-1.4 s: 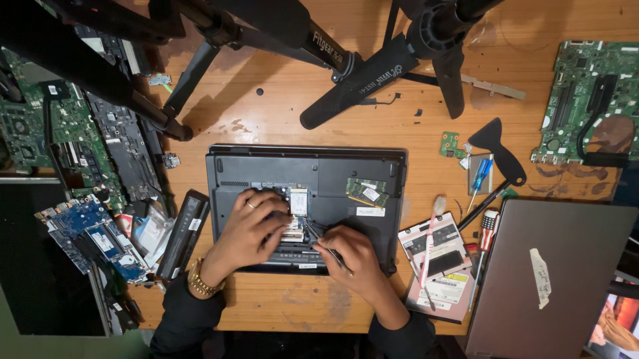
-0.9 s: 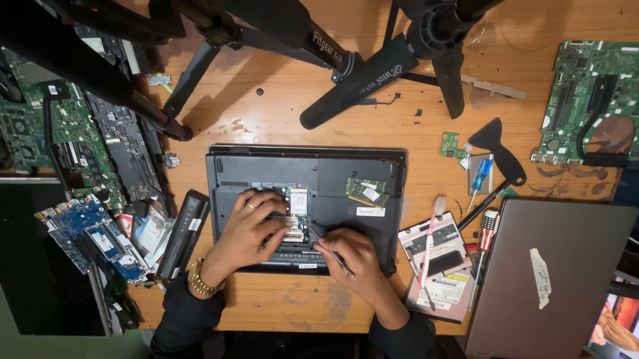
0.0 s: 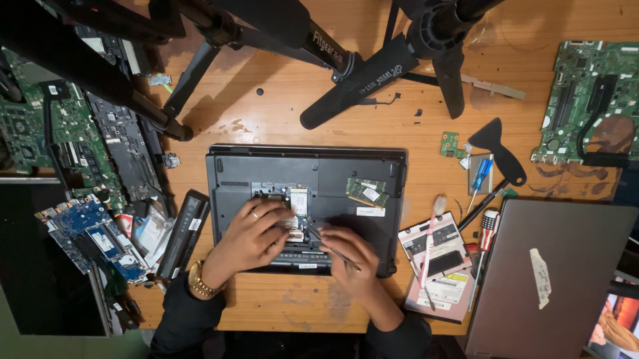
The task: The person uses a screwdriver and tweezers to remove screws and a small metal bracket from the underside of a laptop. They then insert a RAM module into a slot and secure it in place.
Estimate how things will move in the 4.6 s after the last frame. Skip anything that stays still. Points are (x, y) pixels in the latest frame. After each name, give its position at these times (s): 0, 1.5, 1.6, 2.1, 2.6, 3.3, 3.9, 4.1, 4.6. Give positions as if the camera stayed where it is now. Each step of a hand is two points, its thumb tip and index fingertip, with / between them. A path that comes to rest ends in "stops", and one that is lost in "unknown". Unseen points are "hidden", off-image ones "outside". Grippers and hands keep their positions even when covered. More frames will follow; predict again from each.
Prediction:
left hand: (288, 235)/(280, 235) (288, 233)/(282, 229) (287, 233)/(282, 230) (288, 233)/(282, 230) (288, 234)/(282, 230) (292, 227)/(294, 214) (295, 231)/(296, 222) (289, 227)/(295, 220) (289, 229)/(302, 217)

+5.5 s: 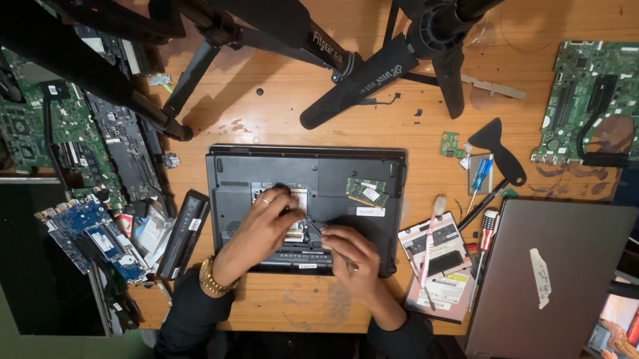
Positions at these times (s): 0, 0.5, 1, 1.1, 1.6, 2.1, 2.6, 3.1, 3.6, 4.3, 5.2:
metal tweezers: (332, 244) (330, 243) (330, 242) (330, 242) (328, 238) (324, 241) (321, 244) (321, 245) stops
left hand: (289, 220)/(303, 216) (293, 221)/(303, 216) (292, 234)/(295, 223) (289, 235)/(293, 223) (286, 233)/(298, 214) (289, 228)/(295, 210) (289, 231)/(301, 215) (290, 231)/(302, 216) (288, 234)/(303, 216) (289, 232)/(292, 222) (288, 233)/(300, 215)
right hand: (328, 242)/(323, 239) (328, 240)/(322, 236) (327, 234)/(324, 229) (327, 233)/(325, 228) (324, 230)/(323, 226) (321, 233)/(321, 230) (316, 233)/(318, 232) stops

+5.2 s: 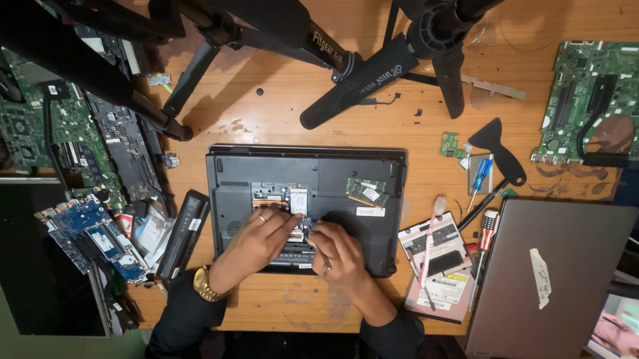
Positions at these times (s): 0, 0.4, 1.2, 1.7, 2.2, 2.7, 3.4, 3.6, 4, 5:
metal tweezers: (318, 248) (319, 248) (332, 238) (329, 239) (328, 240) (319, 246) (330, 248) (323, 244) (321, 244) (315, 252)

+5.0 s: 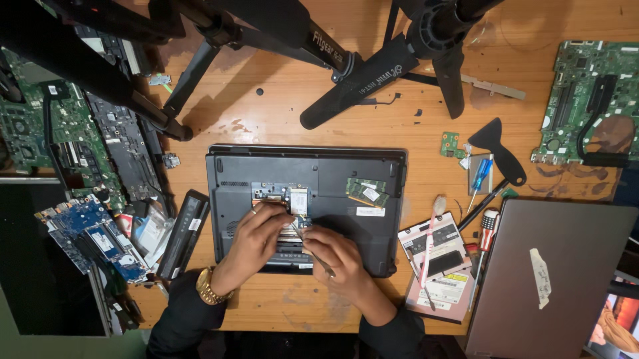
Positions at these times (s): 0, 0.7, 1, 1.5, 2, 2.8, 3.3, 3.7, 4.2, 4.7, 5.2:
metal tweezers: (315, 252) (316, 251) (316, 248) (316, 248) (317, 248) (323, 243) (327, 247) (334, 252) (328, 250) (326, 250) (328, 245)
left hand: (281, 227)/(291, 217) (284, 225)/(291, 218) (283, 225)/(291, 217) (289, 226)/(291, 217) (291, 226)/(291, 216) (290, 227)/(293, 220) (279, 233)/(293, 222) (284, 232)/(293, 221) (289, 230)/(290, 221) (291, 230)/(291, 223) (298, 231)/(298, 225)
right hand: (307, 243)/(308, 240) (312, 241)/(311, 239) (311, 241)/(312, 241) (312, 240)/(313, 239) (314, 239)/(313, 239) (319, 237)/(316, 233) (321, 240)/(321, 237) (325, 239)/(326, 236) (323, 241)/(324, 241) (320, 240)/(322, 238) (323, 236)/(325, 234)

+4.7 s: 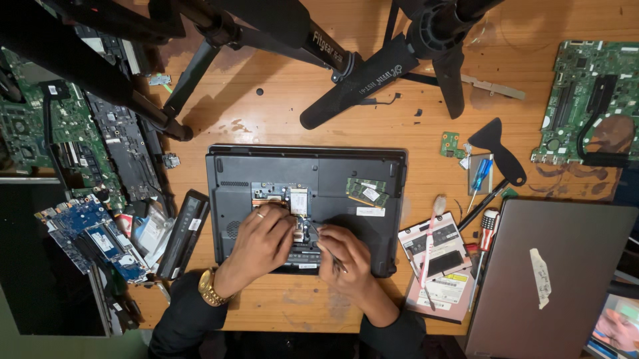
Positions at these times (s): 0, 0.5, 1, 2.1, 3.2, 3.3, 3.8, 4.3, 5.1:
metal tweezers: (326, 250) (328, 245) (328, 243) (327, 247) (320, 246) (320, 246) (311, 244) (313, 242) (314, 239)
left hand: (291, 230)/(291, 223) (298, 231)/(298, 225) (296, 239)/(295, 235) (280, 230)/(296, 218) (283, 225)/(295, 213) (282, 225)/(294, 212) (288, 218)/(287, 209) (291, 213)/(289, 210) (294, 212)/(289, 209)
right hand: (320, 240)/(322, 237) (324, 236)/(325, 234) (321, 236)/(322, 232) (321, 239)/(320, 237) (318, 239)/(314, 236) (318, 237)/(314, 235) (308, 234)/(307, 229) stops

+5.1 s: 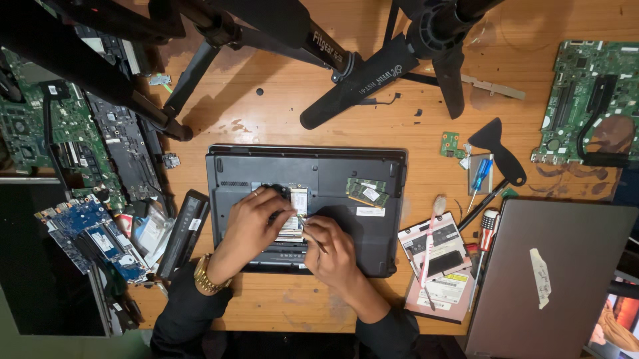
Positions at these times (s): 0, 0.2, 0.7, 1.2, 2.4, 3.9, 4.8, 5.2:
left hand: (293, 212)/(289, 209) (293, 212)/(290, 208) (292, 212)/(290, 208) (293, 213)/(291, 209) (294, 213)/(290, 208) (293, 214)/(291, 210) (290, 215)/(288, 210) (296, 261)/(288, 229)

